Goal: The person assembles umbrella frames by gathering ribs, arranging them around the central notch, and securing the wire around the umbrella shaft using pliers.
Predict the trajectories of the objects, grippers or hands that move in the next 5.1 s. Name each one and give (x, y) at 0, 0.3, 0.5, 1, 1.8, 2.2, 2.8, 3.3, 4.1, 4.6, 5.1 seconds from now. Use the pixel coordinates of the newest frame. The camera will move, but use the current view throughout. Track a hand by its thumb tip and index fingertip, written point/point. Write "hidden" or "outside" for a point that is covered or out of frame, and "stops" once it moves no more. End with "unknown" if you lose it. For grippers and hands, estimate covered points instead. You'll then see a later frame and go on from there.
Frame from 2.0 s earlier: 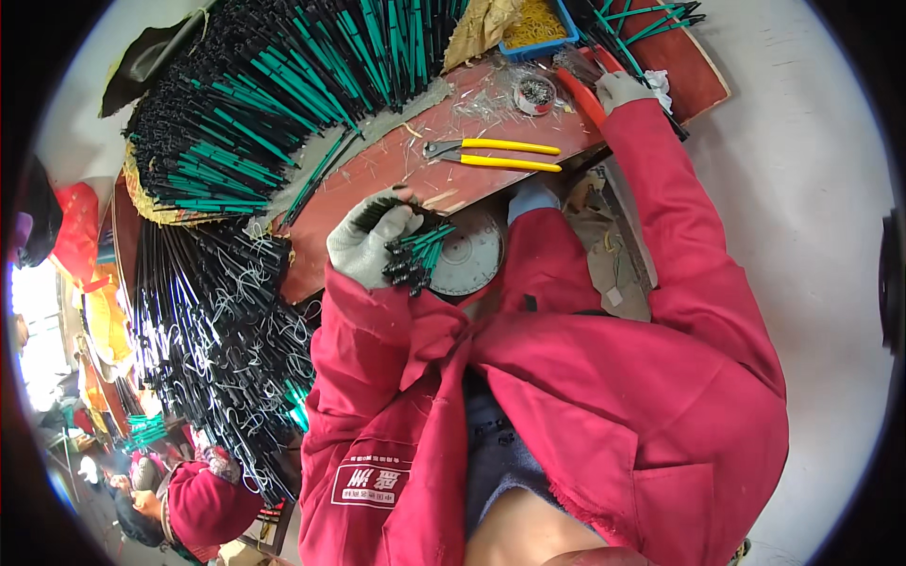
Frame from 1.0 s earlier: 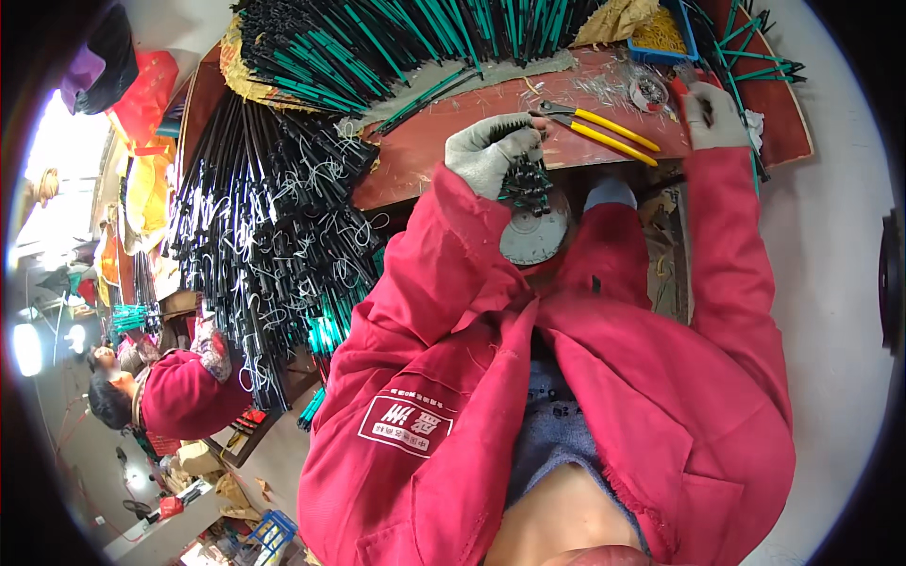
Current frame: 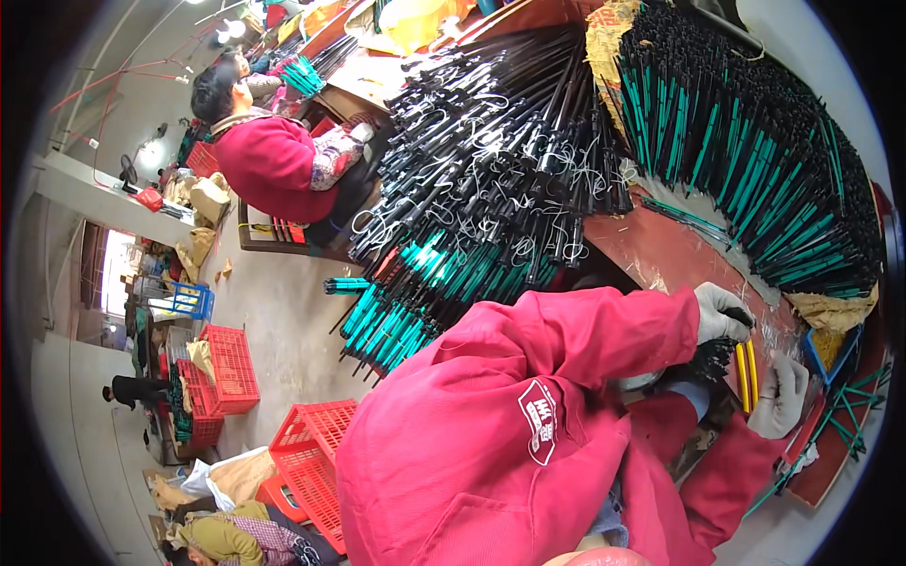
bundle of green and black umbrella ribs: (712, 357) (711, 362) (715, 368) (716, 370) (710, 370) (701, 357) (705, 355) (708, 359) (706, 348) (676, 369) (640, 381)
thin metal wire: hidden hidden hidden hidden hidden hidden (751, 333) (747, 334) (737, 326) (706, 362) (620, 406)
left hand: (744, 337)/(751, 325) (742, 341)/(750, 329) (742, 346)/(750, 334) (741, 345)/(749, 336) (738, 347)/(746, 334) (729, 333)/(739, 328) (729, 333)/(739, 328) (733, 333)/(738, 333) (721, 317)/(733, 319) (696, 358)/(710, 353) (649, 380)/(678, 380)
right hand: (772, 367)/(777, 353) (757, 358)/(762, 341) (759, 359)/(765, 342) (762, 357)/(765, 339) (765, 369)/(770, 352) (759, 367)/(767, 349) (751, 353)/(759, 350) (755, 352)/(759, 335) (744, 335)/(744, 324) (751, 367)/(757, 362) (798, 423)/(806, 414)

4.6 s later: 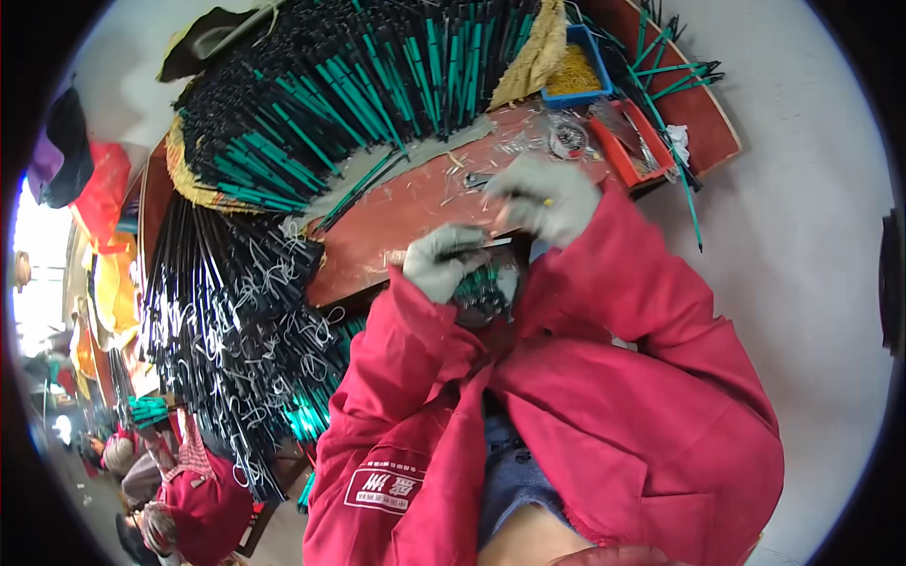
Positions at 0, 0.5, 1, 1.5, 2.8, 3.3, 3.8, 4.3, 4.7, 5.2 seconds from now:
bundle of green and black umbrella ribs: (478, 283) (483, 311) (490, 304) (487, 312) (482, 311) (472, 308) (466, 310) (465, 309) (465, 309) (410, 247)
thin metal wire: (490, 245) (498, 342) (512, 325) hidden (493, 372) (483, 373) (475, 375) (471, 376) (476, 367) hidden
left hand: (480, 256)/(483, 237) (489, 300)/(501, 274) (492, 300)/(507, 275) (481, 303)/(494, 284) (473, 317)/(499, 292) (467, 316)/(492, 291) (467, 314)/(491, 296) (467, 314)/(487, 297) (464, 312)/(482, 296) (448, 243)/(449, 224)
right hand: (505, 213)/(505, 201) (640, 133)/(637, 120) (632, 110)/(632, 101) (495, 210)/(491, 202) (466, 231)/(464, 228) (467, 229)/(461, 226) (459, 247)/(445, 236) (445, 248)/(435, 236) (479, 231)/(468, 223) (457, 195)/(433, 199)

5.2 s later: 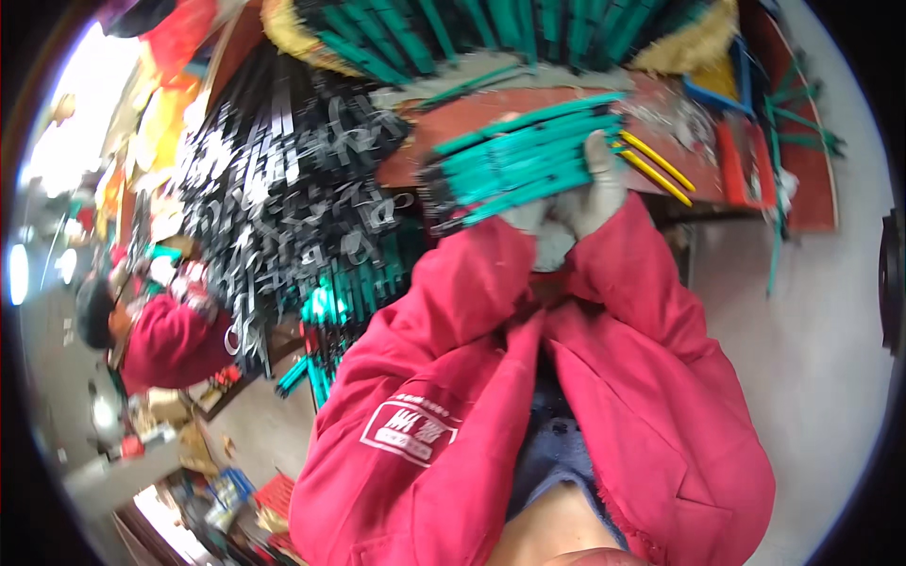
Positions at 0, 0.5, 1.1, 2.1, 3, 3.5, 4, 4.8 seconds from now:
bundle of green and black umbrella ribs: (527, 158) (604, 90) (591, 114) (579, 138) (578, 127) (578, 135) (592, 131) (596, 138)
black umbrella shaft: hidden hidden hidden (454, 43) (539, 27) (546, 35) (551, 39) (562, 44)
left hand: (568, 171)/(574, 154) (274, 168)/(260, 154) (251, 174)/(243, 170) (466, 63)/(455, 41) (541, 87)/(547, 56) (541, 96)/(554, 68) (550, 94)/(553, 72) (553, 104)/(565, 81)
right hand: (597, 130)/(568, 123) (591, 93)/(591, 77) (587, 120)/(592, 76) (570, 141)/(563, 123) (567, 129)/(568, 108) (568, 134)/(573, 113) (577, 131)/(586, 112) (578, 142)/(589, 125)

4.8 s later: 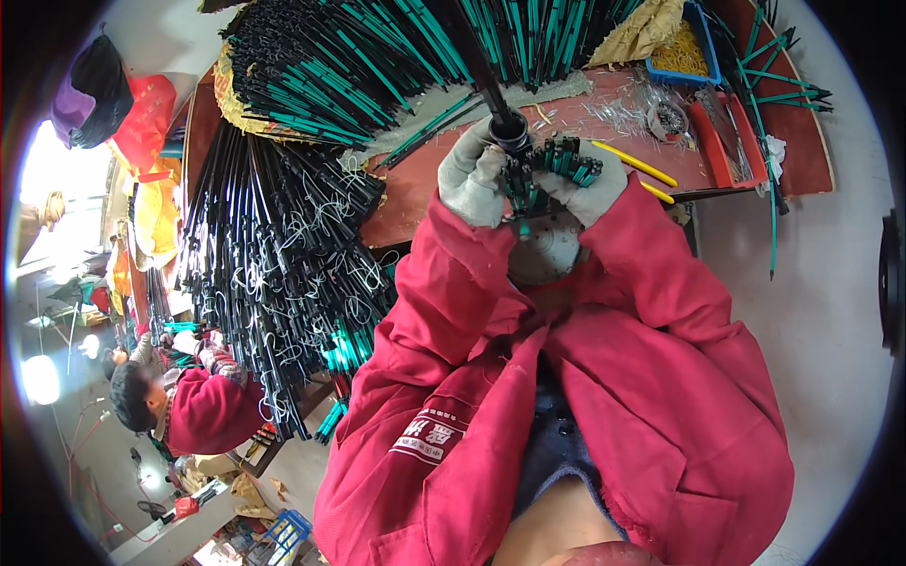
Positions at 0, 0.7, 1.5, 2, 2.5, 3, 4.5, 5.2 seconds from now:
bundle of green and black umbrella ribs: (549, 170) (533, 175) (532, 166) (531, 169) (522, 173) (512, 171) (455, 165) (466, 171)
yellow-handled pliers: (617, 161) (617, 161) (617, 161) (617, 161) (617, 161) (617, 161) (601, 163) (552, 201)
black umbrella shaft: (487, 82) (506, 81) (483, 92) (489, 88) (479, 95) (474, 104) (412, 102) (426, 105)
left hand: (492, 153)/(502, 119) (482, 145)/(517, 130) (565, 189)/(506, 124) (571, 193)/(515, 129) (562, 202)/(511, 139) (552, 195)/(517, 151) (488, 151)/(435, 110) (489, 171)/(442, 111)
right hand: (533, 177)/(542, 153) (531, 191)/(526, 146) (550, 200)/(556, 152) (557, 187)/(551, 161) (550, 196)/(544, 162) (536, 184)/(541, 177) (617, 166)/(617, 147) (565, 211)/(559, 157)

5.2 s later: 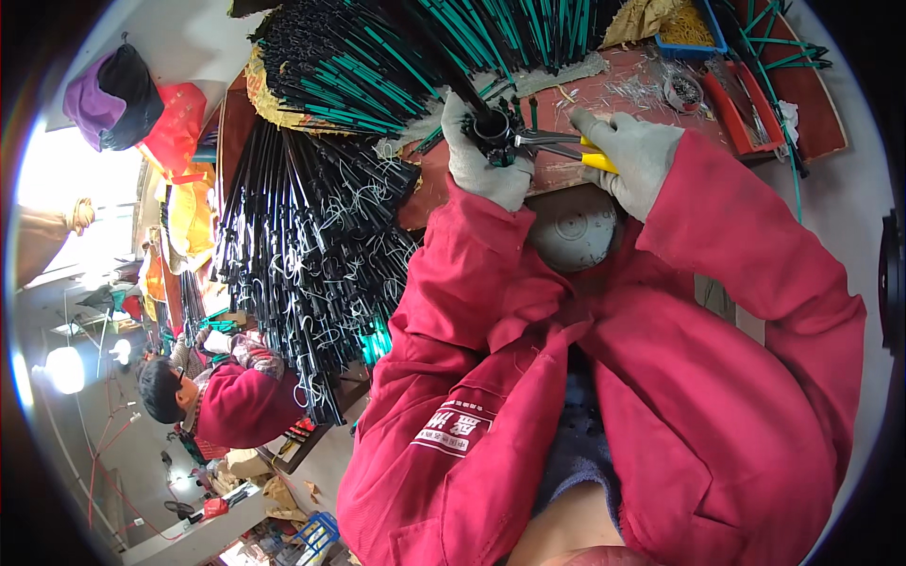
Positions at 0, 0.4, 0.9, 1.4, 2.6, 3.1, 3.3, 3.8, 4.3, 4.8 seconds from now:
bundle of green and black umbrella ribs: (498, 139) (501, 142) (505, 146) (517, 145) (516, 134) (505, 115) (506, 113) (506, 117) (500, 111) (500, 118)
yellow-handled pliers: (580, 149) (587, 156) (590, 164) (597, 193) (597, 152) (667, 81) (669, 75) (561, 69) (528, 128) (538, 75)
black umbrella shaft: (456, 79) (458, 81) (462, 84) (479, 77) (477, 72) (462, 58) stops
left hand: (519, 135)/(471, 87) (462, 109)/(465, 88) (454, 107)/(475, 89) (473, 101)/(486, 81) (509, 115)/(475, 76) (525, 115)/(463, 67) (531, 117)/(476, 65) (542, 116)/(485, 73) (526, 117)/(482, 76) (532, 114)/(482, 75)
right hand: (595, 172)/(584, 122) (646, 197)/(623, 117) (632, 243)/(610, 176) (649, 255)/(600, 228) (626, 180)/(630, 161) (687, 99)/(690, 82) (685, 93)/(688, 75) (537, 118)/(534, 105) (547, 149)/(536, 116) (526, 120)/(526, 103)

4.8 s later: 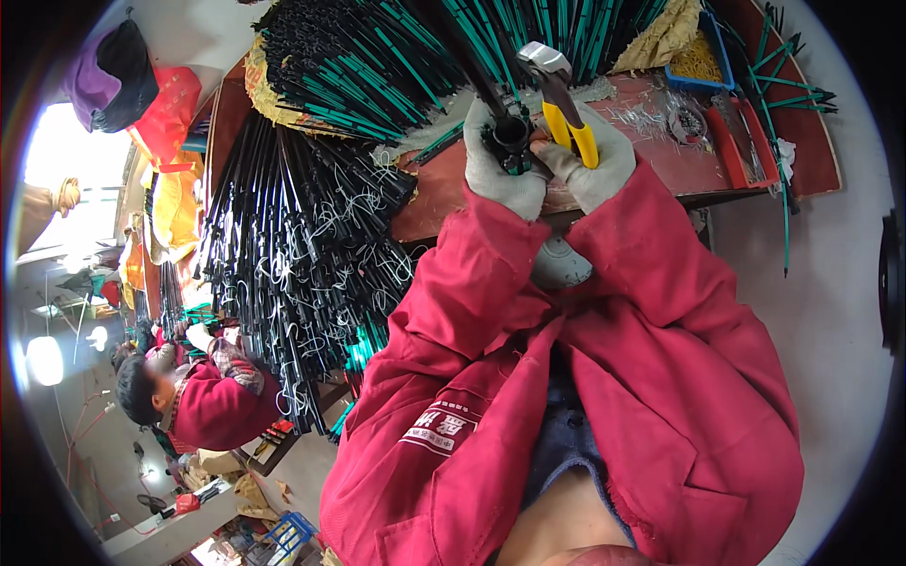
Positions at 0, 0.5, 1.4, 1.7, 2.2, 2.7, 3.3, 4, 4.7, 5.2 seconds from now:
bundle of green and black umbrella ribs: (511, 141) (509, 143) (511, 159) (510, 165) (508, 164) (491, 145) (574, 188) (799, 155) (513, 204) (521, 252)
yellow-handled pliers: (558, 105) (554, 124) (591, 197) (586, 182) (596, 195) (586, 153) (601, 160) (625, 173) stops
black umbrella shaft: (476, 76) (473, 80) (480, 97) (472, 101) (464, 98) (445, 84) (367, 278) (442, 225) (513, 179) (504, 201)
left hand: (543, 140)/(497, 96) (542, 150)/(493, 93) (540, 169)/(516, 130) (546, 173)/(514, 138) (537, 167)/(509, 135) (516, 143)/(484, 110) (540, 242)/(524, 208) (561, 259)/(515, 183) (505, 197)/(481, 163) (513, 222)/(487, 195)
right hand: (537, 146)/(539, 129) (531, 148)/(539, 125) (588, 217)/(594, 216) (600, 205)/(608, 185) (595, 222)/(598, 221) (596, 178)/(582, 142) (672, 152)/(616, 121) (815, 111)/(743, 78) (577, 232)/(592, 195) (532, 242)/(523, 182)

